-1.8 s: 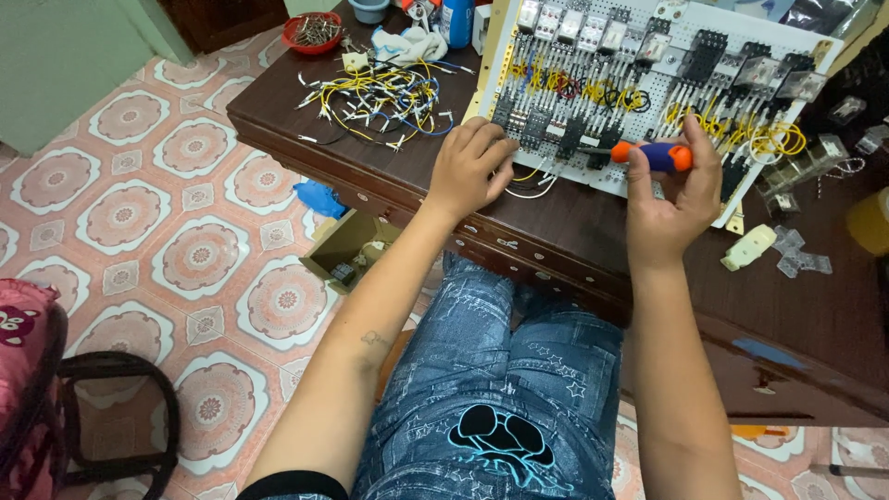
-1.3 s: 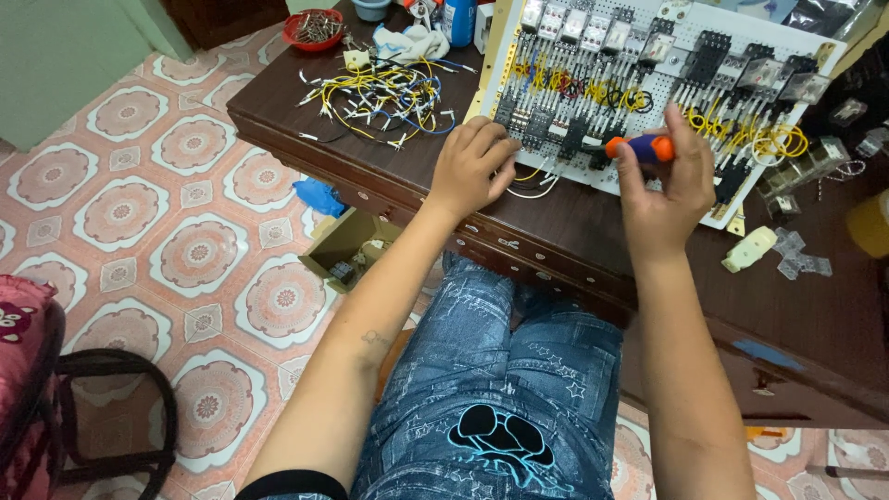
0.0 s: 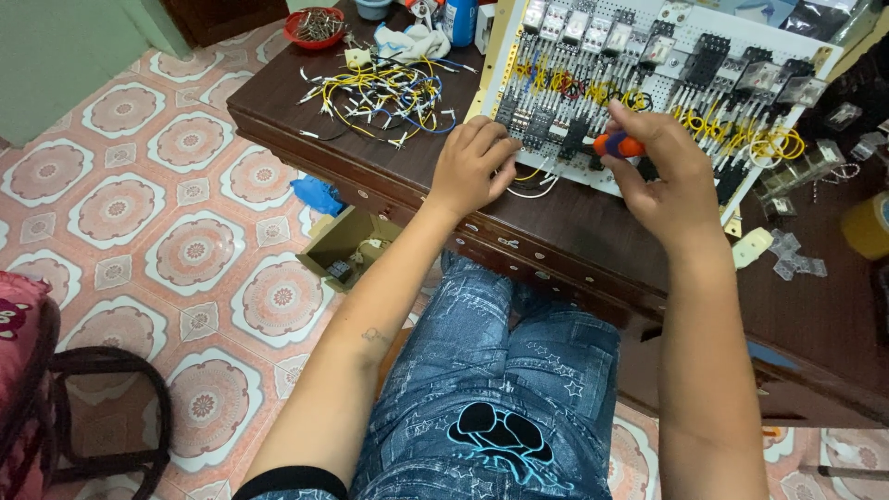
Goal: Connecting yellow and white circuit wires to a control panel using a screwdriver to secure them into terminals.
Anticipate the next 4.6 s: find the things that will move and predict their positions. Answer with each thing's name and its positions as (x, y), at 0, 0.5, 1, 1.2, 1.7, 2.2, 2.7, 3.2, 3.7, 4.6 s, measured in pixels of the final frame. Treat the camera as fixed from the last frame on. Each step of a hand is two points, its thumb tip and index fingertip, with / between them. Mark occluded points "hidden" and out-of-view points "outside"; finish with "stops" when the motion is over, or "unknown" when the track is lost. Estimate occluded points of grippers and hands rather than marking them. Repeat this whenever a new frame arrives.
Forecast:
orange and blue screwdriver: (617, 144) (612, 153) (608, 170) (573, 204) (530, 298) (578, 275) (547, 206) (587, 178) (653, 191) (664, 194)
left hand: (512, 156)/(516, 147) (514, 156)/(517, 146) (513, 156)/(518, 147) (515, 156)/(521, 147) (525, 166)/(526, 158) (593, 290)/(599, 263) (535, 185)/(527, 157) (585, 187)/(560, 147) (652, 208)/(660, 183) (663, 211)/(684, 197)
right hand: (604, 157)/(613, 105) (587, 155)/(602, 132) (588, 177)/(618, 152) (552, 210)/(571, 186) (516, 312)/(520, 279) (594, 291)/(583, 253) (687, 235)/(707, 201) (665, 236)/(731, 192) (662, 238)/(723, 198) (660, 239)/(721, 201)

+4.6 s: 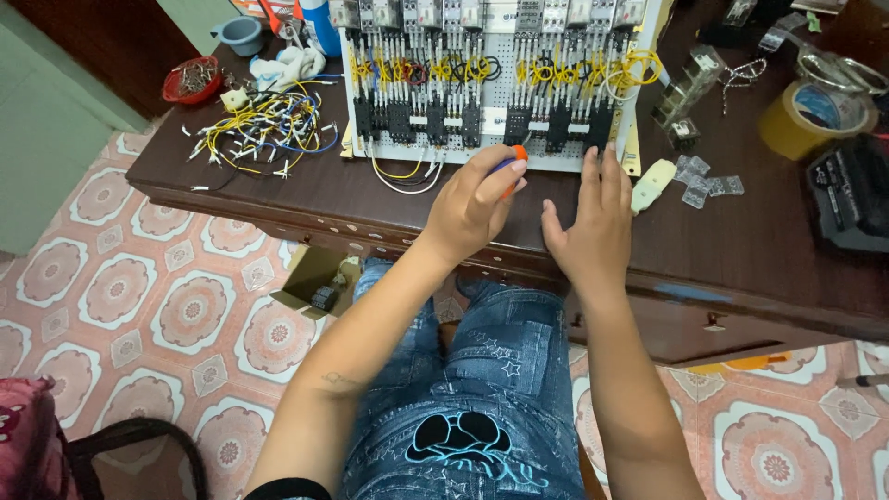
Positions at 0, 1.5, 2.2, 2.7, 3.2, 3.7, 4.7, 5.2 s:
orange and blue screwdriver: (508, 164) (327, 154) (280, 170) (279, 163) (309, 145) (317, 142) (332, 136) (332, 144)
left hand: (520, 180)/(522, 164) (297, 152)/(282, 143) (265, 172)/(240, 164) (277, 163)/(241, 149) (314, 153)/(295, 110) (340, 143)/(333, 136) (333, 139)/(325, 106) (351, 136)/(315, 108)
right hand: (550, 204)/(591, 150) (552, 206)/(585, 152) (553, 204)/(569, 164) (554, 202)/(562, 171) (404, 226)/(393, 208) (383, 181)/(388, 173) stops

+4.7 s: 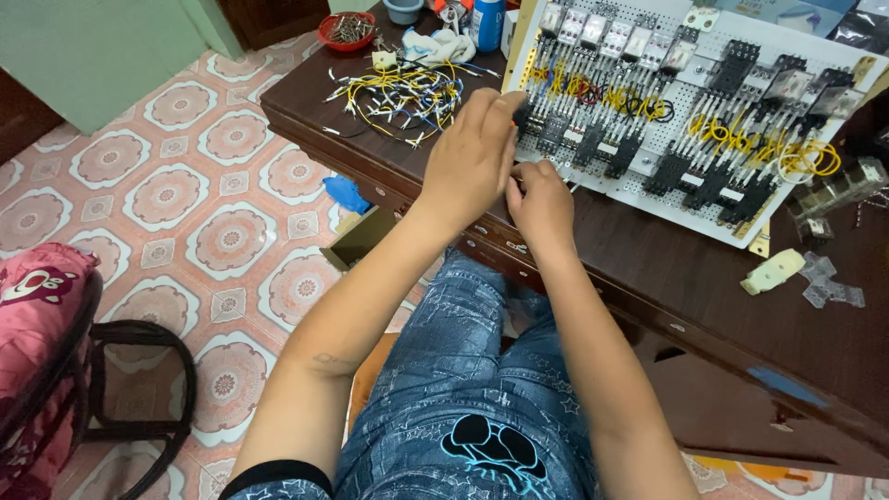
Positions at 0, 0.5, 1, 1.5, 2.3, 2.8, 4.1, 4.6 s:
orange and blue screwdriver: (514, 126) (506, 134) (511, 131) (507, 133) (502, 136) (485, 129) hidden hidden
left hand: (512, 129)/(520, 98) (524, 132)/(508, 96) (530, 128)/(509, 99) (528, 124)/(516, 97) (500, 137)/(509, 105) (483, 133)/(489, 105) (511, 133)/(516, 105) (524, 116)/(498, 84)
right hand: (512, 180)/(513, 176) (510, 182)/(513, 173) (511, 180)/(512, 172) (492, 191)/(505, 149) (512, 179)/(513, 169) (531, 180)/(531, 166) (514, 182)/(516, 179) (513, 183)/(516, 175)

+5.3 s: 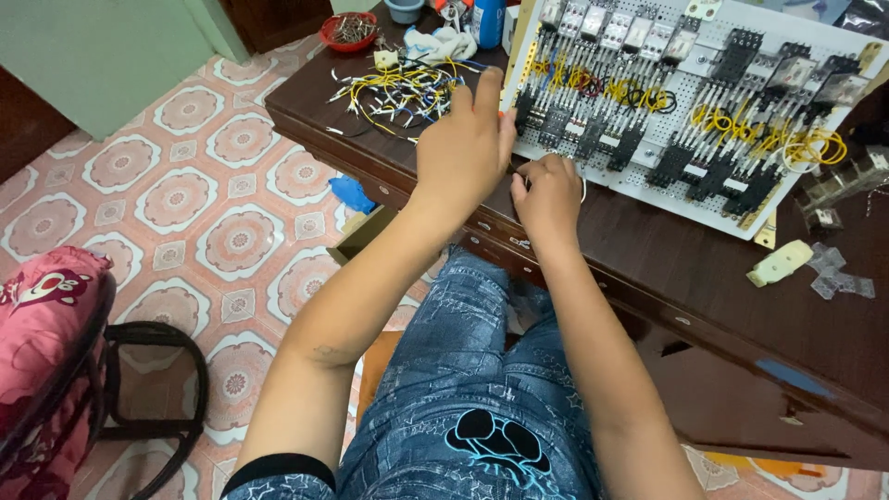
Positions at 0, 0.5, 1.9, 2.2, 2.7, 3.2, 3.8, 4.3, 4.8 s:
orange and blue screwdriver: (501, 118) hidden (489, 127) (503, 136) (455, 122) (456, 95) (476, 102) (473, 114) (482, 98)
white wire: (583, 189) (583, 190) (583, 191) (583, 192) (583, 194) (587, 197) (493, 166) (370, 84) hidden
left hand: (513, 114)/(494, 75) (520, 111)/(494, 98) (513, 118)/(464, 130) (508, 150)/(508, 80) (454, 100)/(459, 107) (458, 107)/(453, 84) (482, 117)/(472, 92) (464, 102)/(468, 74) (482, 112)/(480, 90)
right hand: (518, 177)/(520, 171) (518, 179)/(522, 170) (518, 178)/(520, 171) (517, 178)/(524, 176) (518, 181)/(520, 173) (514, 185)/(518, 180) (490, 168)/(489, 169) (378, 92)/(382, 97) (470, 146)/(475, 144)

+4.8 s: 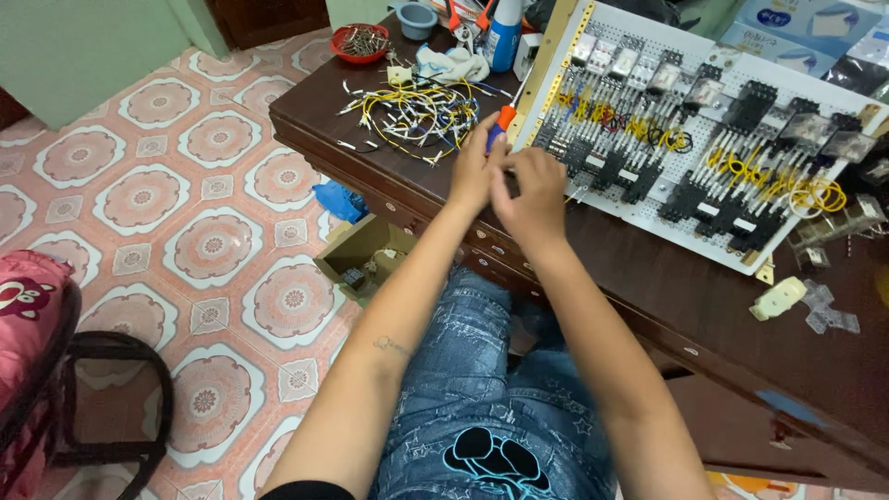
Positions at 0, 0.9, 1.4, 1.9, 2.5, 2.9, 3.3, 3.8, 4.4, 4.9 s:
orange and blue screwdriver: (501, 122) (506, 129) (503, 130) (474, 160) (477, 176) (489, 177) (506, 174) hidden hidden (539, 165)
yellow wire: (564, 206) (564, 206) (564, 206) (564, 206) (539, 191) (544, 191) stops
left hand: (502, 137)/(499, 114) (504, 140)/(505, 115) (499, 140)/(503, 122) (476, 164)/(472, 150) (483, 176)/(471, 168) (497, 177)/(484, 167) (517, 178)/(504, 166) (539, 172)/(536, 152) (545, 181)/(554, 157) (537, 177)/(547, 131)
right hand: (493, 170)/(498, 169) (812, 227)/(837, 219) (807, 219)/(782, 225) (664, 222)/(697, 207) (525, 202)/(532, 200) stops

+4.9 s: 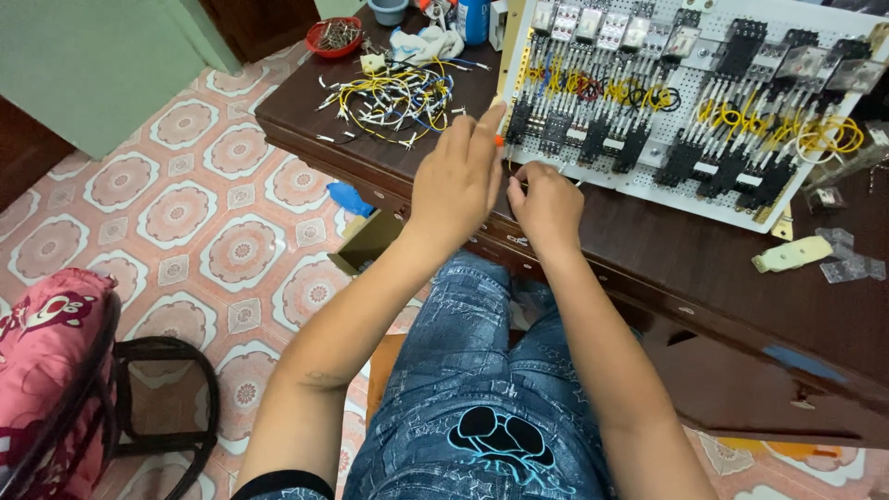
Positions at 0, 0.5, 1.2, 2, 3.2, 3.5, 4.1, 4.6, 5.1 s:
orange and blue screwdriver: (497, 140) (492, 141) (494, 142) (498, 137) (440, 311) (437, 306) (405, 266) (454, 184) (473, 173)
short dark wire with white tips: hidden hidden hidden hidden (489, 177) (457, 138) (357, 149) stops
left hand: (499, 153)/(500, 103) (504, 143)/(494, 105) (503, 151)/(498, 89) (508, 149)/(497, 120) (407, 303)/(418, 308) (413, 299)/(423, 301) (378, 265)/(391, 263) (461, 188)/(455, 173) (482, 177)/(475, 162)
right hand: (513, 181)/(519, 182) (514, 182)/(520, 180) (512, 186)/(517, 187) (512, 186)/(517, 188) (492, 195)/(498, 197) (413, 165)/(421, 165) (501, 171)/(505, 165) (511, 183)/(509, 176) (513, 184)/(511, 178)

